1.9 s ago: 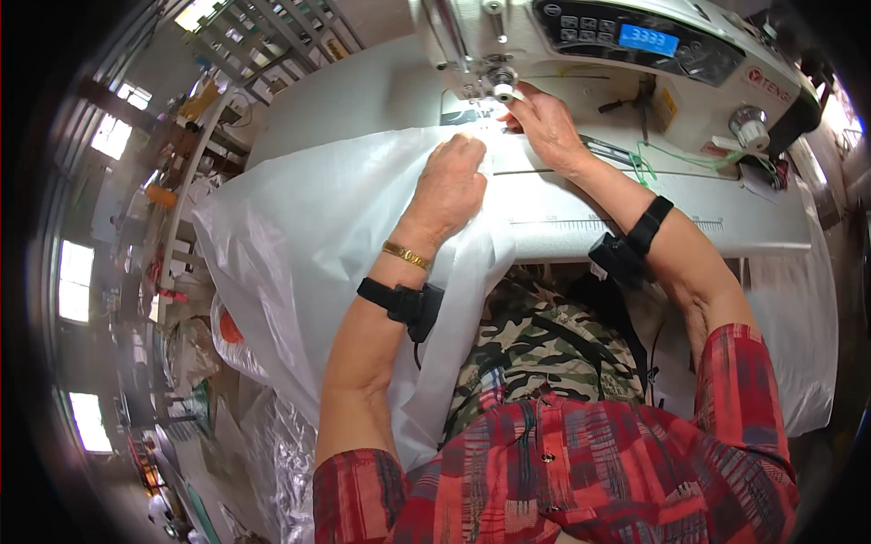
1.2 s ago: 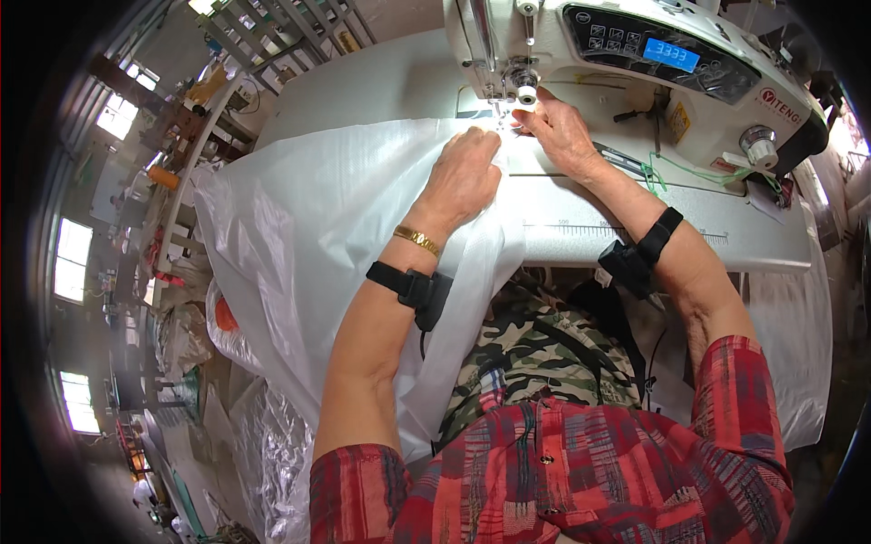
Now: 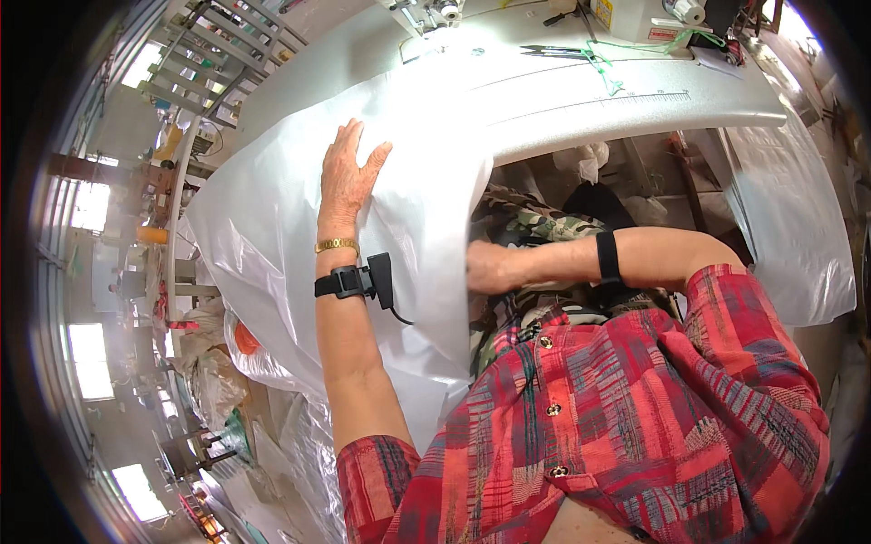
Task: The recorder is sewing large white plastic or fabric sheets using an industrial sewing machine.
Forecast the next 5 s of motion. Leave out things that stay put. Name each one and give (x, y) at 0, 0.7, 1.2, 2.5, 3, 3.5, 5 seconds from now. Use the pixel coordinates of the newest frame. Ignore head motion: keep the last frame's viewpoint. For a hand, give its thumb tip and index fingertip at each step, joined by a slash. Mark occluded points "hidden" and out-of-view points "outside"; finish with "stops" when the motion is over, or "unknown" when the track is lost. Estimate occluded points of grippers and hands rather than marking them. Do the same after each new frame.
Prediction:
large white plastic sheet: (374, 224) (370, 227) (370, 223) (377, 232) (372, 240) (362, 266) (367, 272)
right hand: (453, 277)/(448, 275) (455, 279)/(452, 283) (466, 261)/(473, 271) (496, 290)/(490, 265) (500, 377)/(502, 365) (469, 285)/(477, 281) (488, 410)/(502, 388)

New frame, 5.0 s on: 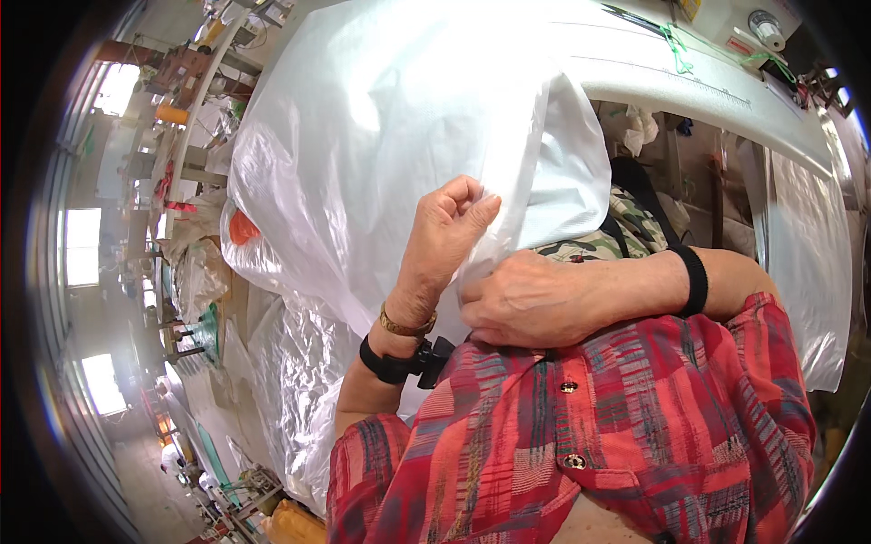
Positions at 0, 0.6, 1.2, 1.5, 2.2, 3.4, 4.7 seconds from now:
large white plastic sheet: (395, 156) (387, 161) (404, 143) (389, 157) (379, 162) (363, 97) (355, 164)
left hand: (494, 197)/(490, 206) (491, 196)/(492, 204) (479, 188)/(475, 204) (490, 204)/(479, 213) (513, 211)/(504, 216) (408, 180)/(411, 181) (464, 195)/(458, 190)
right hand: (481, 336)/(501, 316) (511, 198)/(509, 215) (449, 217)/(450, 225) (565, 154)/(580, 140) (519, 246)/(522, 234) (355, 188)/(342, 174) (490, 146)/(490, 129)

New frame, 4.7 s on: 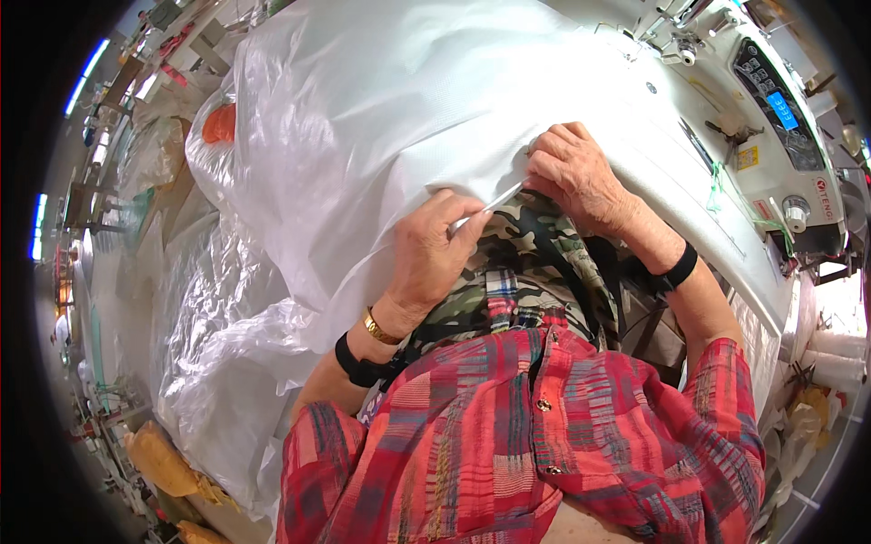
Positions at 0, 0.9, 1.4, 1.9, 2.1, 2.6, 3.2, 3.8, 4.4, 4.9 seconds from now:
large white plastic sheet: (395, 129) (415, 119) (464, 99) (456, 85) (460, 71) (416, 37) (418, 76) (434, 112) (549, 95) (508, 117)
left hand: (485, 218)/(481, 210) (474, 225)/(483, 205) (546, 268)/(538, 266) (568, 197)/(559, 194) (589, 157)/(581, 154) (609, 92)/(600, 92) (483, 81)/(468, 42) (494, 56)/(475, 24) (457, 48)/(459, 24) (460, 82)/(465, 49)
right hand: (529, 184)/(538, 171) (593, 108)/(602, 91) (600, 102)/(621, 96) (602, 106)/(616, 98) (608, 104)/(620, 101) (620, 105)/(616, 97) (620, 93)/(615, 87) (481, 200)/(486, 209) (674, 179)/(637, 209) (642, 237)/(644, 246)

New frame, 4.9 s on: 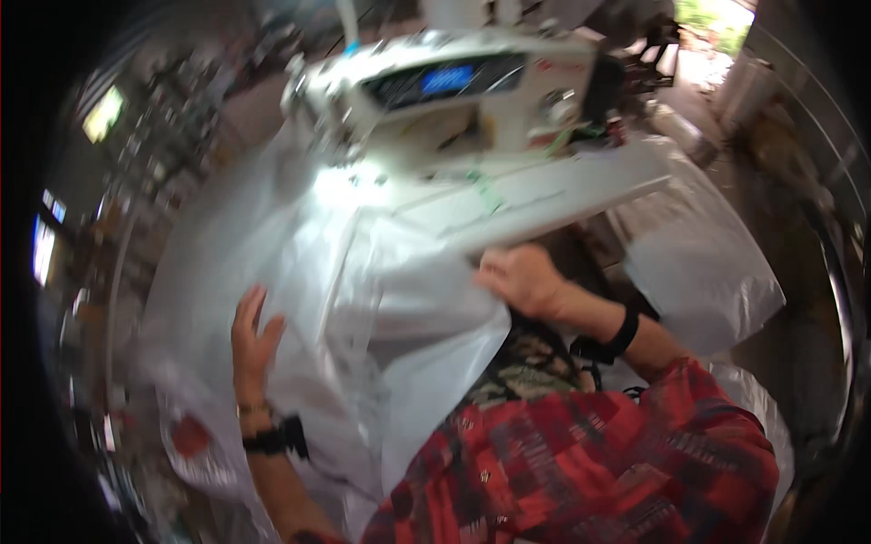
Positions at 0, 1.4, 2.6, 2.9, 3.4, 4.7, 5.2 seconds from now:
large white plastic sheet: (320, 313) (310, 351) (306, 343) (313, 344) (310, 345) (288, 350) (281, 316)
left hand: (279, 314)/(262, 287) (367, 443)/(357, 437) (375, 369)/(357, 376) (408, 389)/(405, 386) (398, 382)/(402, 383) (387, 370)/(390, 372) (304, 353)/(307, 362)
right hand: (480, 282)/(493, 281) (434, 422)/(456, 432) (408, 372)/(416, 382) (426, 403)/(438, 394) (421, 418)/(432, 404) (432, 422)/(429, 408) (367, 332)/(361, 308)

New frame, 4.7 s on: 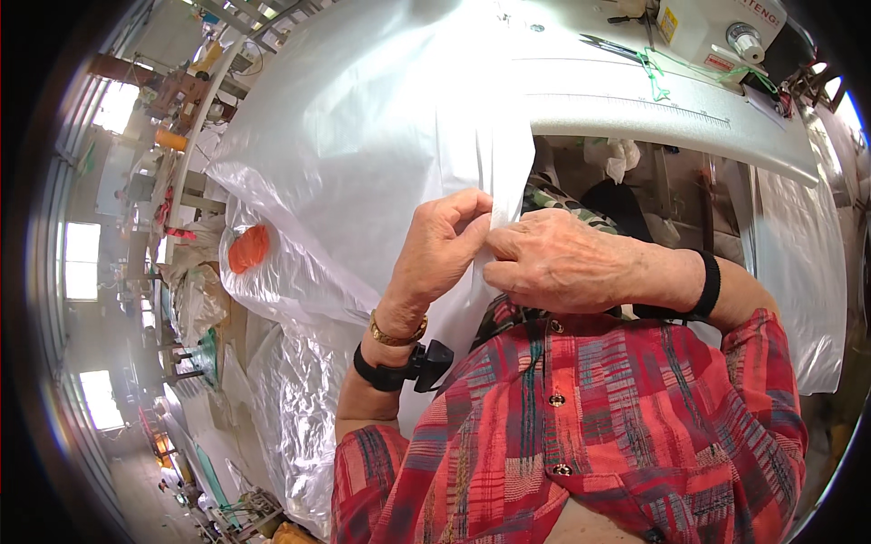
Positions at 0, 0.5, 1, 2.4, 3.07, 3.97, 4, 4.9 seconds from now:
large white plastic sheet: (381, 163) (384, 126) (363, 145) (361, 180) (369, 154) (366, 110) (365, 110) (376, 151)
left hand: (488, 216)/(489, 219) (400, 165)/(400, 178) (447, 236)/(448, 233) (442, 203)/(441, 199) (493, 223)/(495, 204) (511, 89)/(501, 92) (512, 83)/(505, 85) (395, 88)/(384, 75)
right hand: (514, 291)/(518, 273) (477, 172)/(477, 145) (454, 235)/(457, 228) (482, 135)/(486, 119) (486, 73)/(496, 51) (510, 70)/(508, 58) (511, 67)/(507, 57) (511, 100)/(506, 79)

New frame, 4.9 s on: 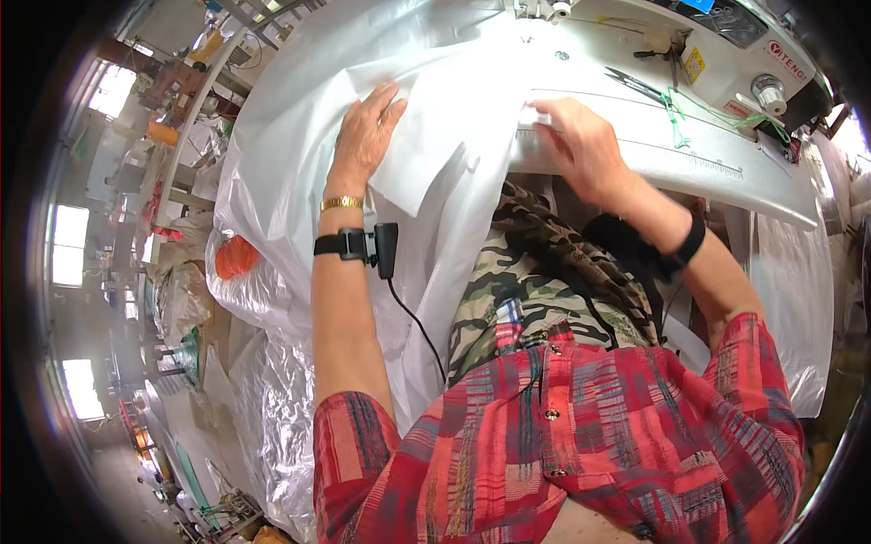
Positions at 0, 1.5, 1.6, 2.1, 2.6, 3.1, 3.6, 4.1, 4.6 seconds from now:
large white plastic sheet: (388, 170) (431, 186) (433, 176) (442, 172) (445, 194) (446, 180) (431, 185) (436, 183) (442, 184)
left hand: (412, 102)/(400, 85) (411, 93)/(404, 84) (412, 92)/(405, 85) (412, 103)/(401, 91) (430, 184)/(461, 149) (509, 223)/(506, 217) (520, 244)/(514, 252) (526, 247)/(525, 246) (507, 230)/(497, 245)
right hand: (538, 133)/(535, 110) (569, 119)/(565, 117) (543, 87)/(539, 97) (519, 291)/(511, 295) (528, 325)/(536, 355) (534, 304)/(540, 302) (508, 336)/(528, 325) (505, 349)/(519, 330) (615, 292)/(616, 280)

